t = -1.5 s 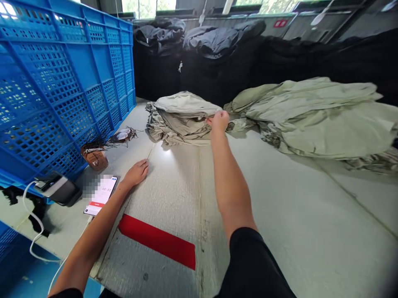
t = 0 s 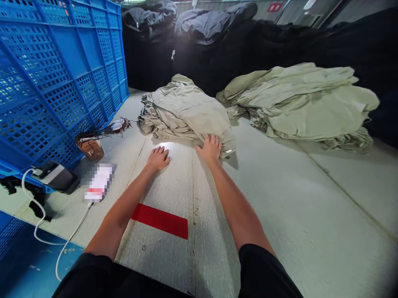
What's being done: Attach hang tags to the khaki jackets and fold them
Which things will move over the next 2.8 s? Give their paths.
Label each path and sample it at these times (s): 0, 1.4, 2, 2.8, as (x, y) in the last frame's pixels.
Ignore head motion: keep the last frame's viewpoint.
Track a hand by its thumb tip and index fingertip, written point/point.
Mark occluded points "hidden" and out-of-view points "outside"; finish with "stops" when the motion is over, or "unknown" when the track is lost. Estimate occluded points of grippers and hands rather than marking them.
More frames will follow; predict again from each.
khaki hooded jacket: (196, 118) (213, 132) (237, 166) (255, 146)
pile of khaki jackets: (174, 116) (174, 116) (194, 110) (192, 94)
left hand: (168, 158)/(168, 151) (175, 108)/(174, 105) (199, 132)/(204, 120) (205, 138)/(206, 130)
right hand: (198, 145)/(207, 135) (286, 161)/(287, 163) (261, 157)/(265, 161) (304, 148)/(304, 152)

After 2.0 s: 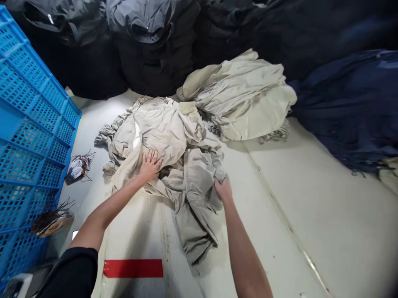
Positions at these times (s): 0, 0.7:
khaki hooded jacket: (196, 186) (204, 180)
pile of khaki jackets: (152, 137) (145, 127)
left hand: (159, 170)/(162, 155) (165, 174)/(166, 162)
right hand: (212, 179)/(216, 177) (236, 182)/(238, 180)

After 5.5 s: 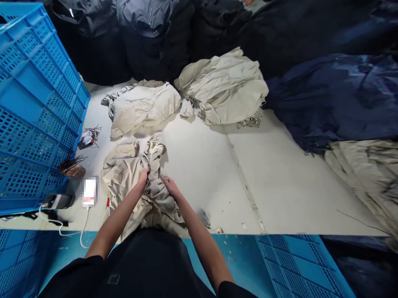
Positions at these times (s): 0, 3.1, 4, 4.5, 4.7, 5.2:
khaki hooded jacket: (144, 184) (157, 171) (156, 172) (164, 186) (162, 194) (159, 187)
pile of khaki jackets: (143, 108) (148, 114) (154, 107) (152, 103) stops
left hand: (153, 168)/(157, 171) (151, 137)/(155, 138) (134, 129)/(134, 123) (148, 155)/(147, 145) (134, 173)/(133, 166) (135, 193)/(132, 183)
right hand: (164, 175)/(162, 178) (155, 116)/(160, 107) (158, 125)/(157, 119) (174, 140)/(173, 136) (191, 177)/(199, 172) (197, 185)/(198, 178)

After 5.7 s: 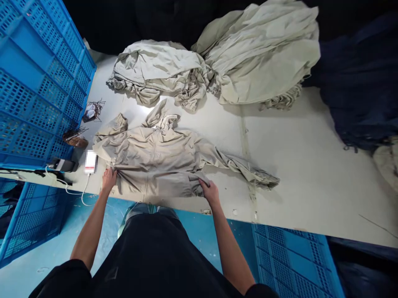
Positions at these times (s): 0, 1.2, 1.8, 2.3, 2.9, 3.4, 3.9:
khaki hooded jacket: (157, 161) (155, 172) (153, 169) (158, 167) (157, 162) (157, 170) (152, 169)
left hand: (116, 172)/(114, 170) (105, 192)/(101, 185) (132, 144)/(132, 137) (154, 120)/(156, 116) (143, 110)/(141, 107) (109, 120)/(107, 121) (113, 154)/(113, 142)
right hand: (200, 180)/(200, 183) (200, 211)/(204, 213) (181, 153)/(182, 151) unknown

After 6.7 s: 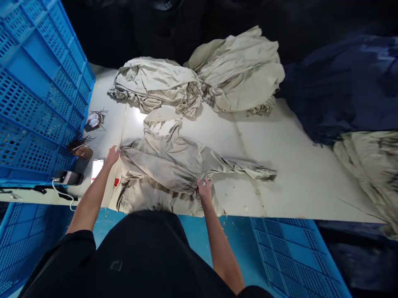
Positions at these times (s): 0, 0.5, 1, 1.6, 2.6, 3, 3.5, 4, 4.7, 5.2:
left hand: (119, 149)/(118, 147) (114, 182)/(116, 176) (123, 164)/(125, 156) (144, 165)/(143, 156) (131, 161)/(129, 153) (118, 190)/(116, 182) (119, 184)/(120, 181) (111, 188)/(113, 186) (131, 164)/(128, 156) (156, 177)/(155, 169)
right hand: (200, 179)/(203, 176) (204, 177)/(209, 173) (191, 178)/(192, 179) (172, 177)/(174, 169) (186, 180)/(187, 171) (166, 180)/(165, 173) (123, 155)/(130, 155) (126, 144)/(126, 147) (181, 182)/(181, 173) (212, 187)/(209, 176)

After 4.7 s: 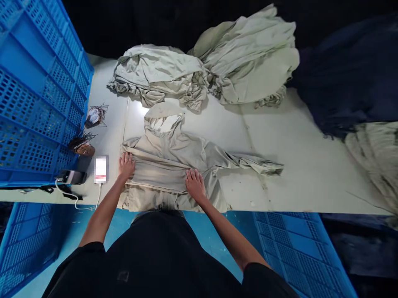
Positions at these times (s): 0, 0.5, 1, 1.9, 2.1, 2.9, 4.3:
khaki hooded jacket: (165, 167) (166, 168) (174, 169) (194, 168) (203, 170) (202, 173) (202, 173)
left hand: (134, 161)/(131, 153) (161, 174)/(160, 166) (225, 171)/(222, 163) (232, 169)/(225, 161) (238, 170)/(232, 161) (259, 182)/(250, 167) (231, 163)/(223, 154)
right hand: (187, 179)/(186, 170) (219, 183)/(215, 173) (276, 181)/(274, 170) (302, 162)/(296, 161) (311, 165)/(304, 163) (311, 183)/(307, 180) (294, 181)/(290, 173)

